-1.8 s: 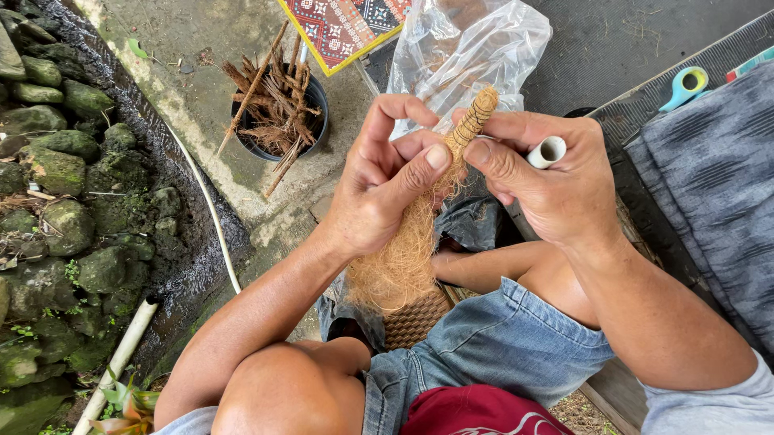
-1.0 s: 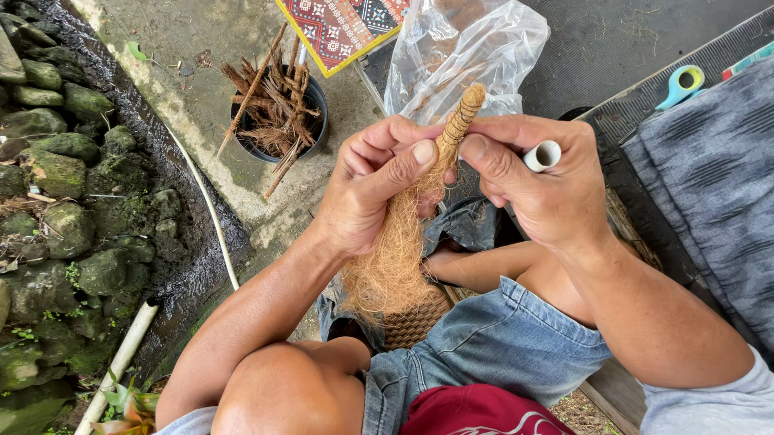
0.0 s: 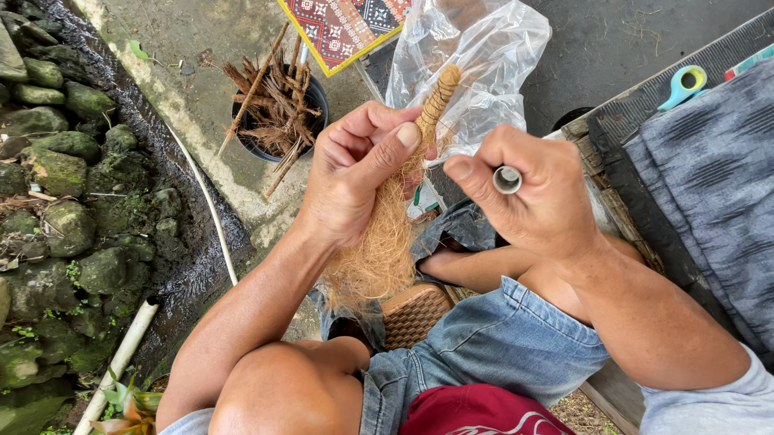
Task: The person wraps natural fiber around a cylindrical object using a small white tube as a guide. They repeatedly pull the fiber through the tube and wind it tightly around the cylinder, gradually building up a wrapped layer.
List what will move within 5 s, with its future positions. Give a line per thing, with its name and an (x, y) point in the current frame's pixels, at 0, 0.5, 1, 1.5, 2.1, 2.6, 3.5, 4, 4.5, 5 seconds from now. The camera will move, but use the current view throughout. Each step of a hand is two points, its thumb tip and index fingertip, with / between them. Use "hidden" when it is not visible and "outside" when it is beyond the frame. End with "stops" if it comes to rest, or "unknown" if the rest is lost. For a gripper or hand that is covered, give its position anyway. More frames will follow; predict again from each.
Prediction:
bamboo stick wrapped in coconut fiber: (423, 133) (418, 138) (428, 133) (447, 172) (459, 206) (461, 203) (420, 146) (416, 132) (407, 126) (429, 148)
small white tube thread spool: (508, 179) (465, 217) (456, 255) (485, 243) (526, 185) (539, 143) (526, 189) (487, 212) (449, 234) (449, 256)
left hand: (409, 134)/(421, 124) (424, 143)/(419, 130) (425, 146)/(416, 137) (446, 191)/(436, 181) (444, 221)/(440, 212) (452, 233)/(444, 207) (432, 172)/(439, 131) (413, 150)/(405, 137) (414, 142)/(403, 129) (427, 163)/(420, 157)
right hand: (454, 166)/(490, 183) (430, 195)/(473, 202) (429, 226)/(459, 233) (456, 202)/(480, 212) (468, 186)/(508, 188) (475, 175)/(527, 176) (468, 169)/(477, 182) (433, 190)/(472, 199) (420, 227)/(454, 221) (452, 236)/(463, 231)

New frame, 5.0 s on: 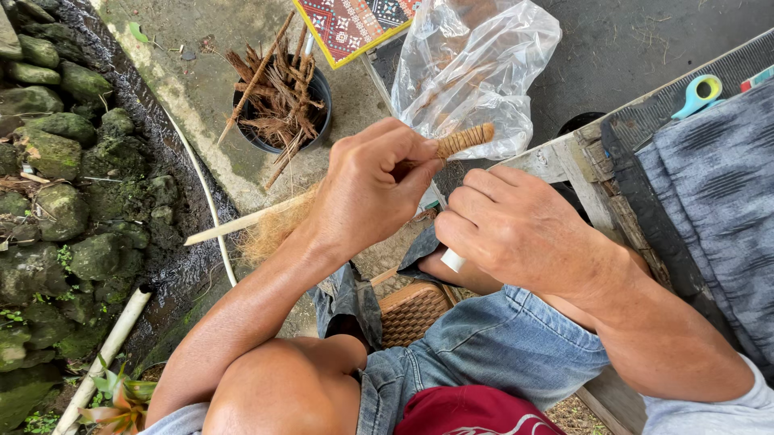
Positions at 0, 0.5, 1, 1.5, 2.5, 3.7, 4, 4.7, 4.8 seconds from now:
bamboo stick wrapped in coconut fiber: (438, 147) (310, 199) (464, 211) (450, 158) (451, 144) (458, 172) (459, 169) (461, 164) (462, 163)
small white tube thread spool: (453, 257) (498, 222) (537, 152) (530, 145) (541, 156) (547, 172) (548, 170) (551, 162) (551, 160)
left hand: (435, 163)/(428, 156) (437, 210)/(440, 205) (453, 225)/(449, 217) (441, 176)/(437, 153) (462, 156)/(447, 122) (468, 194)/(489, 146) (463, 191)/(481, 142) (447, 177)/(470, 154) (446, 173)/(467, 154)
right hand: (457, 237)/(469, 233) (458, 202)/(501, 205) (478, 192)/(532, 182) (484, 160)/(494, 173) (485, 137)/(480, 129) (479, 175)/(475, 144) (480, 173)/(475, 145) (480, 168)/(472, 143) (480, 163)/(474, 140)

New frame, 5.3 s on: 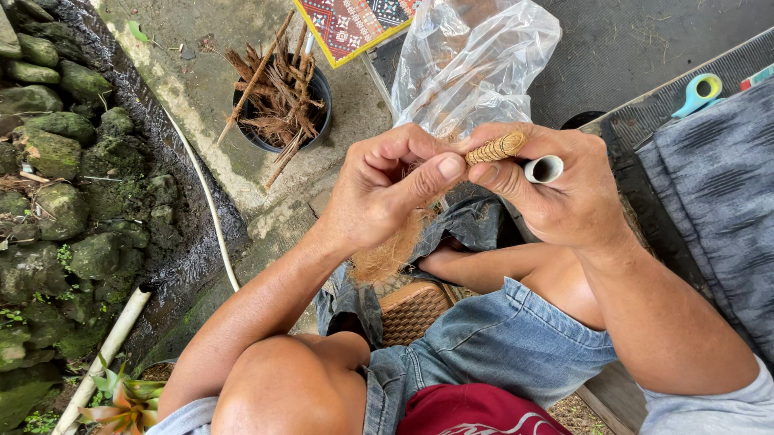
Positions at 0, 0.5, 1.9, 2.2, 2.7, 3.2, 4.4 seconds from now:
bamboo stick wrapped in coconut fiber: (472, 157) (455, 168) (465, 166) (460, 165) (433, 133) (424, 130) (366, 100)
small white tube thread spool: (544, 169) (547, 169) (542, 176) (544, 186) (528, 208) (478, 223) (462, 261)
left hand: (451, 172)/(455, 172) (440, 159)/(457, 160) (450, 187)/(461, 170) (439, 174)/(449, 170) (418, 138)/(432, 118) (416, 137)/(423, 122) (364, 99)/(365, 91)
right hand: (475, 171)/(476, 143) (483, 173)/(471, 141) (473, 178)/(474, 136) (484, 171)/(517, 167) (469, 170)/(500, 195) (440, 195)/(484, 205) (429, 223)/(473, 237)

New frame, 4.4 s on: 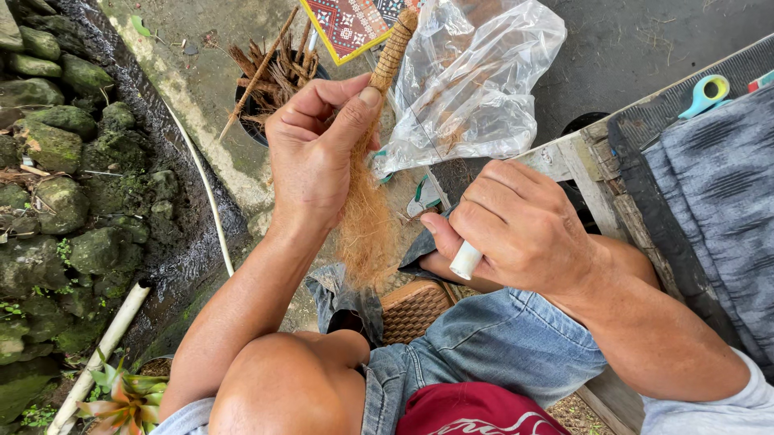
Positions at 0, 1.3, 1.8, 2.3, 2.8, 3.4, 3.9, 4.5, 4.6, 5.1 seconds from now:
bamboo stick wrapped in coconut fiber: (373, 97) (427, 137) (460, 189) (471, 201) (448, 131) (408, 70) (416, 58) (395, 83) (398, 92) (420, 130)
small white tube thread spool: (467, 259) (514, 277) (563, 185) (556, 134) (530, 131) (459, 227) (468, 272) (469, 287) (470, 293) (506, 285)
left hand: (370, 95)/(371, 88) (430, 162)/(431, 146) (441, 215)/(457, 194) (445, 234)/(465, 206) (433, 152)/(443, 117) (410, 89)/(407, 68) (414, 76)/(407, 68) (396, 104)/(390, 74) (399, 112)/(394, 87) (411, 142)/(416, 131)
right hand: (434, 220)/(478, 235) (469, 192)/(508, 227) (507, 114)/(556, 157) (495, 131)/(549, 151) (479, 139)/(477, 151) (424, 210)/(455, 204) (430, 243)/(486, 244) (433, 241)/(458, 234) (434, 256)/(454, 238) (461, 236)/(497, 230)

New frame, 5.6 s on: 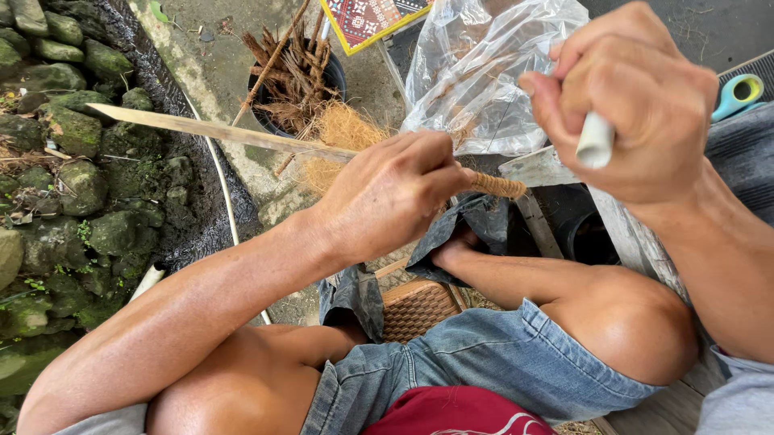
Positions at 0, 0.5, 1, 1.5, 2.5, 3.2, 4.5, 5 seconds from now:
bamboo stick wrapped in coconut fiber: (468, 181) (464, 143) (381, 57) (408, 79) (477, 177) (416, 71) (443, 138) (443, 130)
small white tube thread spool: (596, 140) (528, 100) (477, 218) (450, 265) (569, 125) (522, 175) (508, 148) (527, 119)
left hand: (440, 199)/(463, 181) (465, 161)/(474, 115) (396, 74)/(377, 43) (413, 94)/(407, 70) (456, 186)/(464, 169) (441, 79)/(393, 54) (458, 157)/(463, 122) (435, 167)/(452, 109)
right hand: (527, 80)/(575, 113) (473, 127)/(516, 141) (442, 189)/(489, 205) (434, 234)/(478, 242) (508, 106)/(557, 124) (485, 130)/(522, 160) (453, 140)/(469, 153) (468, 117)/(485, 146)

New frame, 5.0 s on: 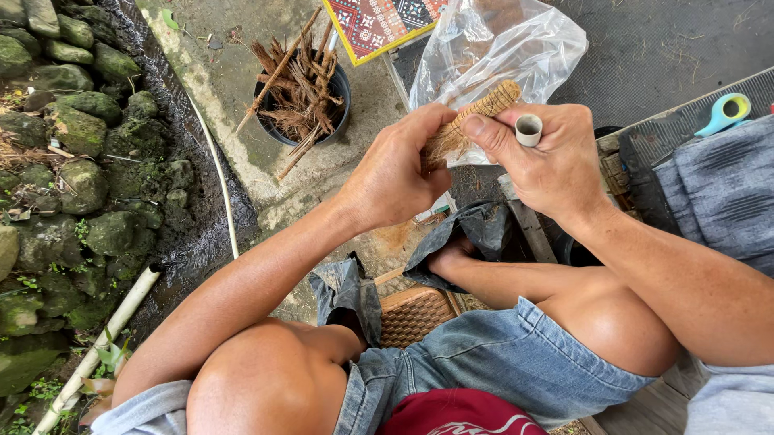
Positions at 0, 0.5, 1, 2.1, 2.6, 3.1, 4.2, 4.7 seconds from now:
bamboo stick wrapped in coconut fiber: (447, 138) (450, 131) (455, 125) (465, 105) (461, 109) (467, 115) stops
small white tube thread spool: (528, 129) (529, 125) (535, 122) (557, 109) (557, 112) (552, 116) (543, 124) (545, 123)
left hand: (439, 173)/(457, 118) (438, 161)/(444, 114) (443, 154)/(450, 104) (449, 136)/(448, 126) (450, 135)/(437, 119) (450, 159)/(453, 142) (453, 135)/(433, 134) (452, 127)/(429, 132)
right hand: (472, 125)/(488, 154) (472, 120)/(490, 158) (479, 113)/(488, 150) (502, 92)/(505, 130) (500, 93)/(503, 137) (495, 101)/(499, 142) (486, 111)/(487, 144) (488, 112)/(495, 150)

